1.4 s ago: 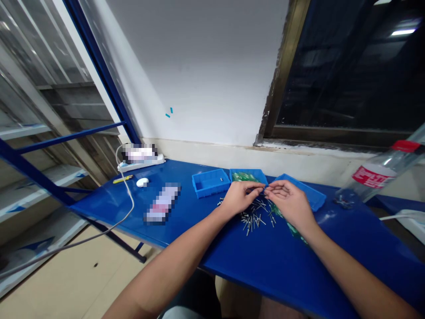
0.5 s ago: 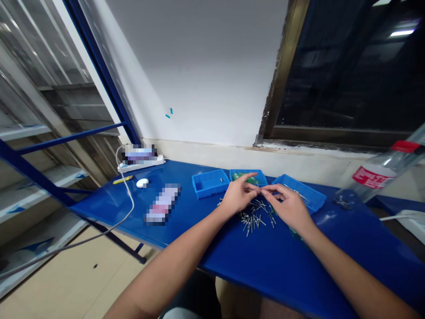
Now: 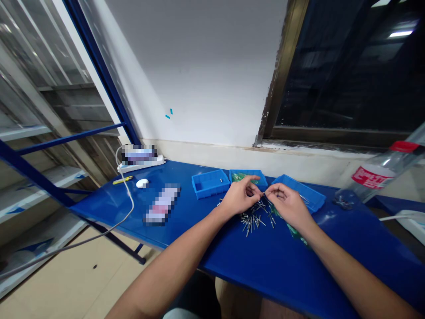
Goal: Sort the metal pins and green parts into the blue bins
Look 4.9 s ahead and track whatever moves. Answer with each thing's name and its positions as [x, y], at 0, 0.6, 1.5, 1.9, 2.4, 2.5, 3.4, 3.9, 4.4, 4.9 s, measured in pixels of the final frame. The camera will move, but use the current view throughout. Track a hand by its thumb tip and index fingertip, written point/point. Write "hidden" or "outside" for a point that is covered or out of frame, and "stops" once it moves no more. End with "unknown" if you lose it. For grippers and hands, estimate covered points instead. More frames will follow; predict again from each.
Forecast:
green plastic packet: [296, 233] [296, 233] [296, 233] [289, 226] [278, 224] stops
left hand: [258, 198]/[262, 180] [265, 189]/[261, 175] [302, 254]/[307, 230] [286, 233]/[286, 223] [263, 186]/[265, 191] [260, 183]/[262, 189] [266, 191]/[260, 179] [268, 196]/[265, 187] [271, 205]/[274, 188] [262, 187]/[263, 184]
right hand: [266, 193]/[267, 194] [263, 193]/[263, 193] [302, 174]/[297, 177] [298, 175]/[293, 178] [271, 186]/[268, 182] [267, 189]/[265, 184] [268, 189]/[269, 186] [269, 188]/[269, 188] [269, 188]/[272, 185] [277, 181]/[271, 180]

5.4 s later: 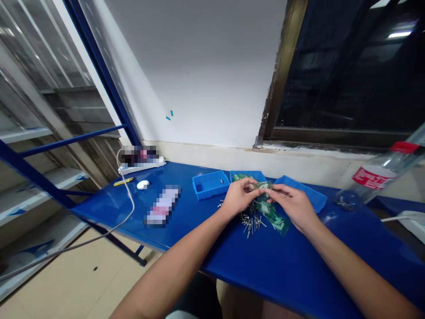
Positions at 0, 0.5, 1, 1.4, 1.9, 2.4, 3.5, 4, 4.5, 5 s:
small green plastic packet: [268, 210] [268, 210] [268, 210] [268, 210] [268, 210] hidden [260, 184] [262, 189] [260, 183] [267, 185]
left hand: [267, 192]/[260, 186] [269, 193]/[268, 188] [266, 190]/[263, 179] [263, 187]/[261, 186] [252, 183]/[258, 183] [255, 190]/[265, 184] [271, 194]/[271, 185] [265, 191]/[259, 186] [262, 190]/[261, 183] [264, 189]/[259, 187]
right hand: [268, 191]/[267, 188] [269, 189]/[273, 186] [270, 188]/[271, 183] [272, 186]/[270, 186] [263, 196]/[262, 197] [262, 201]/[260, 201] [265, 195]/[265, 183] [268, 190]/[268, 189] [266, 193]/[266, 186] [273, 186]/[278, 186]

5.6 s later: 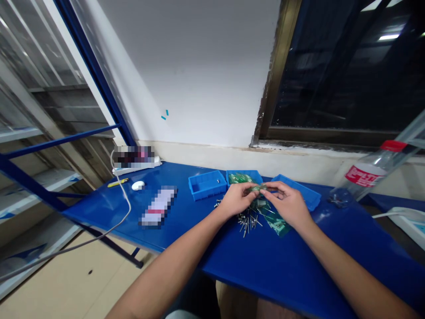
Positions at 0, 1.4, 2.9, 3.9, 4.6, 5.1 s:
green plastic packet: [279, 226] [278, 227] [260, 185] [260, 187] [258, 187] [263, 185]
left hand: [260, 193]/[262, 191] [284, 243]/[284, 229] [262, 193]/[256, 179] [263, 187]/[259, 178] [262, 193]/[256, 182] [264, 191]/[264, 188]
right hand: [263, 191]/[263, 185] [281, 188]/[275, 187] [264, 191]/[263, 187] [266, 189]/[267, 187] [263, 191]/[264, 188] [265, 189]/[269, 185]

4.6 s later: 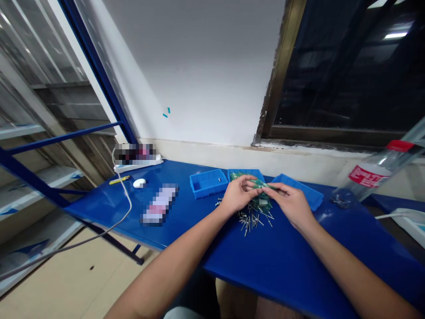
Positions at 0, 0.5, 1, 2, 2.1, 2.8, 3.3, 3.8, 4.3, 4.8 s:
green plastic packet: [260, 186] [265, 184] [259, 183] [254, 186] [253, 185] [245, 178] stops
left hand: [263, 192]/[258, 181] [266, 190]/[266, 187] [258, 188]/[259, 181] [264, 190]/[264, 185] [260, 186]/[263, 183] [249, 181]/[250, 170] [256, 185]/[261, 182] [258, 188]/[261, 189] [257, 188]/[261, 188] [259, 193]/[264, 188]
right hand: [265, 190]/[265, 187] [267, 189]/[271, 184] [267, 188]/[269, 180] [259, 196]/[259, 187] [262, 192]/[262, 186] [247, 211]/[238, 206] [242, 212]/[237, 209] [243, 211]/[236, 207] [260, 192]/[262, 188] [262, 191]/[262, 186]

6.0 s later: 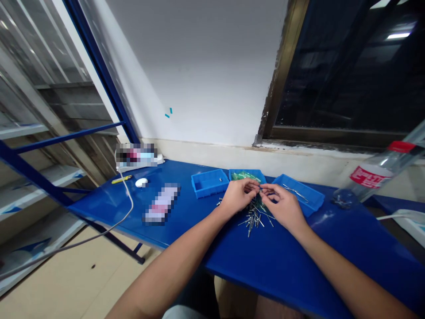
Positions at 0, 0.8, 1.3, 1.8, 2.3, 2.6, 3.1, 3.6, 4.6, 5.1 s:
left hand: [258, 191]/[261, 187] [257, 195]/[262, 189] [254, 188]/[260, 184] [220, 179]/[222, 180] [227, 176]/[229, 180] [252, 193]/[260, 197] [251, 186]/[255, 181] [252, 188]/[255, 184] [255, 187]/[259, 184] [258, 189]/[259, 184]
right hand: [260, 193]/[260, 188] [260, 193]/[264, 191] [261, 194]/[260, 191] [249, 205]/[247, 207] [244, 203]/[237, 199] [245, 208]/[238, 206] [258, 182]/[259, 182] [255, 187]/[260, 176] [260, 186]/[266, 175] [259, 186]/[258, 181]

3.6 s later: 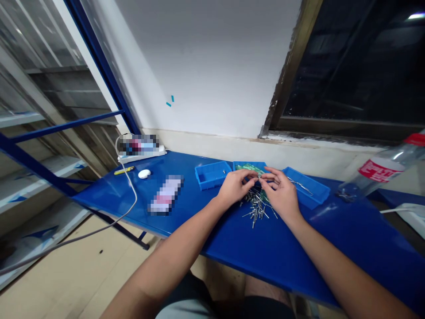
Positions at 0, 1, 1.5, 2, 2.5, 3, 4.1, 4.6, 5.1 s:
left hand: [257, 180]/[259, 177] [260, 179]/[264, 176] [263, 181]/[263, 177] [256, 181]/[258, 176] [258, 179]/[254, 172] [236, 170]/[240, 168] [254, 176]/[256, 174] [257, 177]/[260, 174] [258, 175]/[259, 174]
right hand: [260, 180]/[265, 169] [265, 179]/[271, 168] [264, 178]/[263, 173] [260, 180]/[262, 175] [261, 179]/[265, 175] [253, 188]/[250, 184] [261, 177]/[262, 177] stops

